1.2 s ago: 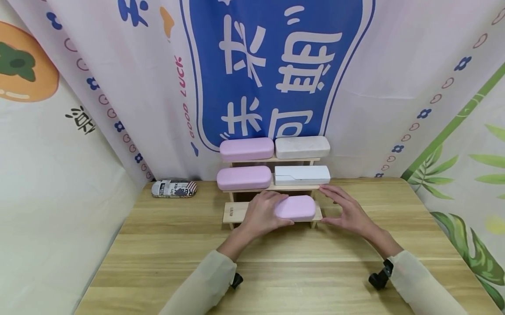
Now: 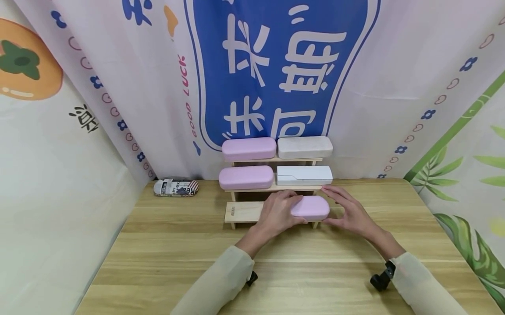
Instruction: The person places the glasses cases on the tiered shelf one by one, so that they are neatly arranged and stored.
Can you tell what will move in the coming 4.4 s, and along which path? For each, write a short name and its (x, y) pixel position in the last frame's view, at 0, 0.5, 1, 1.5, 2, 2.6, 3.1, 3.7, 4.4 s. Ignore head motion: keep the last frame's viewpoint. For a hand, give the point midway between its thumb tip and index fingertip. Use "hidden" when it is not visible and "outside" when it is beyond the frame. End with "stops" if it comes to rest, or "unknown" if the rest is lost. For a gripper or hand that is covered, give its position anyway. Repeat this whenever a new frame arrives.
left hand: (297, 209) (297, 208) (296, 208) (295, 209) (286, 212) (267, 211) (244, 204) (216, 191) (190, 185)

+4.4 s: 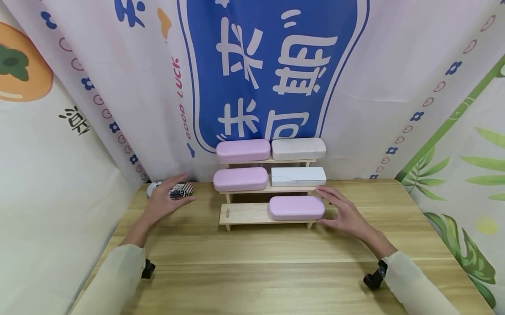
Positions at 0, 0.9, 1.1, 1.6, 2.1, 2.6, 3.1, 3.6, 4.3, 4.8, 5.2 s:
flag-patterned glasses case: (170, 190) (170, 190) (170, 191) (170, 192) (170, 197) (172, 201) (173, 207) (175, 209) (182, 210) (192, 210) (199, 213)
left hand: (185, 187) (176, 189) (175, 190) (172, 192) (171, 197) (169, 202) (170, 206) (172, 209) (176, 210) (185, 210) (192, 212)

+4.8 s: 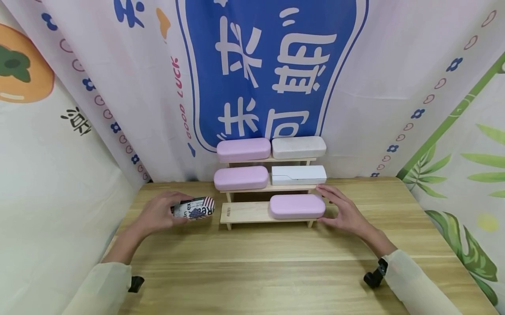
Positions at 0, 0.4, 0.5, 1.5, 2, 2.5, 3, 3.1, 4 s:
flag-patterned glasses case: (193, 209) (199, 212) (201, 212) (227, 211) (235, 211) (240, 211) (243, 211) (243, 211) hidden
left hand: (186, 209) (193, 211) (195, 212) (220, 211) (227, 211) (233, 212) stops

